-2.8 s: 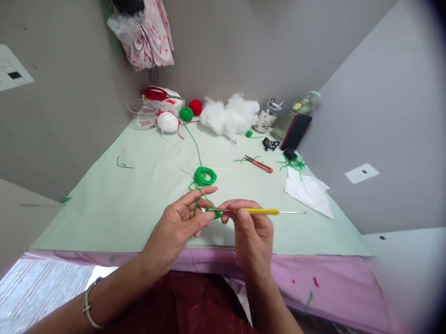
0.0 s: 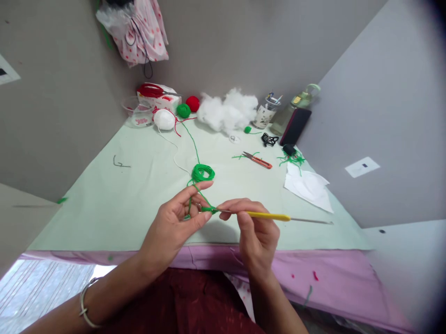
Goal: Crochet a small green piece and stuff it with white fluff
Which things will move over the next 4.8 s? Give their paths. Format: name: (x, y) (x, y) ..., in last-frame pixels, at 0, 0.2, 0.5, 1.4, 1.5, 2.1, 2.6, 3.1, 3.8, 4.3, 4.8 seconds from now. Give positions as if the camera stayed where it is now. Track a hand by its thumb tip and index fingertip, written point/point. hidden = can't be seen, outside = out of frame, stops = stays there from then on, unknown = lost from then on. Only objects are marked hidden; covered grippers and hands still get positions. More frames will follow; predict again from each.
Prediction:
yellow-handled crochet hook: (268, 216) (271, 227) (262, 206) (262, 209) (259, 210) (258, 206) (257, 206) (258, 204) (261, 243) (258, 215) (263, 211)
right hand: (239, 210)/(226, 210) (239, 215)/(229, 214) (242, 201)/(231, 204) (241, 207)/(229, 208) (238, 207)/(227, 207) (242, 203)/(234, 207) (239, 203)/(231, 207) (241, 202)/(232, 207) (225, 224)/(213, 220) (236, 206)/(224, 208) (240, 206)/(230, 206)

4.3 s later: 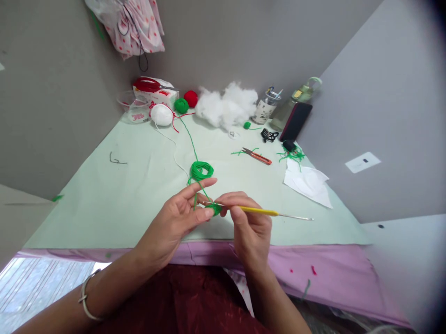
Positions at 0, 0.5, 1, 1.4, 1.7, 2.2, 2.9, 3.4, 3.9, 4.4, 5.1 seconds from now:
yellow-handled crochet hook: (258, 211) (263, 206) (258, 204) (257, 202) (257, 204) (263, 200) (261, 242) (260, 208) (265, 205) (268, 201) (261, 208)
left hand: (217, 204)/(215, 178) (216, 200)/(216, 181) (218, 205)/(215, 180) (221, 209)/(221, 184) (221, 211)/(218, 185) (216, 206)/(217, 185) (213, 208)/(215, 185) (219, 202)/(219, 180) (219, 200)/(223, 185) (217, 205)/(219, 189) (219, 203)/(220, 184)
right hand: (235, 202)/(223, 204) (240, 202)/(229, 202) (238, 200)/(229, 201) (241, 200)/(231, 206) (239, 200)/(230, 201) (248, 198)/(235, 203) (230, 222)/(216, 215) (236, 201)/(226, 202) (242, 199)/(232, 201) (247, 200)/(234, 202) (234, 201)/(223, 201)

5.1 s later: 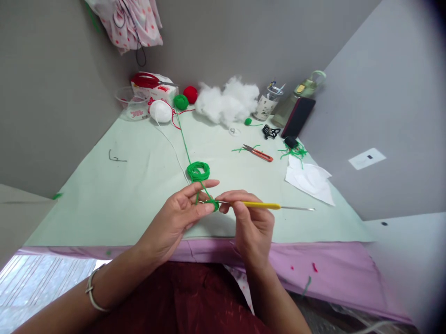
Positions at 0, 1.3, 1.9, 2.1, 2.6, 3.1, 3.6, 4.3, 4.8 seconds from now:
yellow-handled crochet hook: (261, 205) (257, 197) (254, 195) (253, 192) (244, 177) (259, 180) (282, 198) (276, 209) (280, 215)
small green crochet piece: (214, 205) (219, 198) (212, 198) (213, 198) (219, 207) (229, 215) (225, 211) (216, 206) (213, 203)
left hand: (218, 201)/(219, 181) (209, 193)/(218, 185) (215, 192)/(217, 183) (212, 192)/(218, 186) (222, 204)/(225, 195) (233, 214)/(230, 197) (225, 211)/(225, 193) (222, 206)/(218, 183) (217, 198)/(215, 180)
right hand: (233, 198)/(222, 199) (237, 191)/(228, 193) (230, 190)/(221, 193) (231, 187)/(222, 192) (228, 185)/(222, 194) (242, 190)/(232, 201) (255, 196)/(242, 202) (246, 204)/(233, 201) (249, 202)/(238, 200)

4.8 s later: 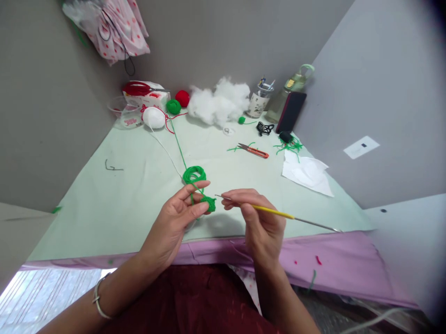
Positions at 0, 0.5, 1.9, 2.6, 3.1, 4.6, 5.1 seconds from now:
yellow-handled crochet hook: (272, 212) (244, 216) (241, 212) (250, 208) (267, 219) (265, 204) (251, 209)
small green crochet piece: (209, 205) (212, 200) (209, 210) (209, 211) (210, 210) (232, 209) (214, 218)
left hand: (211, 199)/(210, 182) (212, 199)/(210, 181) (212, 199)/(211, 186) (210, 204)/(208, 187) (211, 204)/(208, 188) (147, 164)/(153, 170) (153, 153)/(158, 182)
right hand: (242, 202)/(231, 200) (217, 203)/(222, 200) (213, 210)/(220, 206) (231, 197)/(224, 193) (240, 207)/(220, 215) (237, 200)/(239, 201) (217, 212)/(221, 207)

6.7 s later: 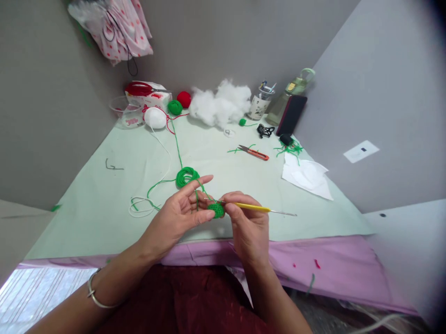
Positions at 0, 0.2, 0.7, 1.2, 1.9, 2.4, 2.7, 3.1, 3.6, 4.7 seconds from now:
yellow-handled crochet hook: (251, 207) (251, 205) (250, 206) (248, 203) (248, 200) (249, 199) (249, 204) (248, 204) (242, 203) (242, 214)
small green crochet piece: (217, 211) (217, 211) (217, 212) (216, 212) (217, 208) (218, 206) (218, 205) (218, 203) (216, 196) (213, 206)
left hand: (218, 210)/(214, 176) (218, 211)/(214, 176) (220, 213)/(214, 178) (218, 215)/(214, 180) (220, 206)/(217, 185) (222, 204)/(219, 186) (223, 207)/(217, 183) (214, 198)/(214, 179) (207, 194)/(207, 177) (214, 204)/(209, 181)
right hand: (225, 202)/(224, 200) (225, 201)/(224, 200) (225, 202)/(227, 200) (224, 202)/(224, 199) (226, 201)/(224, 199) (228, 199)/(224, 197) (222, 206)/(226, 200) (221, 205)/(229, 204) (220, 196)/(224, 197) (212, 208)/(222, 208)

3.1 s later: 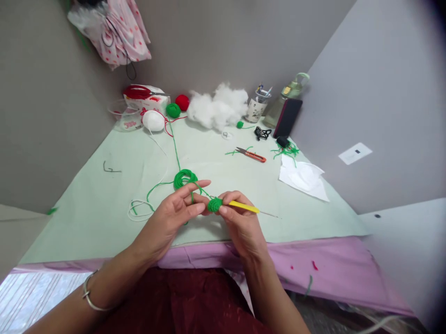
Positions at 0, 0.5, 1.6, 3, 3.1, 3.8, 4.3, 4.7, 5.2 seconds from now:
yellow-handled crochet hook: (244, 206) (238, 205) (238, 216) (237, 215) (238, 214) (245, 204) (240, 203) (237, 211) (238, 211)
small green crochet piece: (215, 205) (213, 198) (210, 208) (208, 210) (208, 210) (206, 208) stops
right hand: (217, 207)/(225, 206) (216, 199)/(220, 199) (209, 210)/(218, 210) (209, 210)/(217, 208) (211, 209)/(217, 207) (240, 192)/(223, 198) (225, 197)/(218, 198) (211, 210)/(217, 201) (214, 207)/(218, 201)

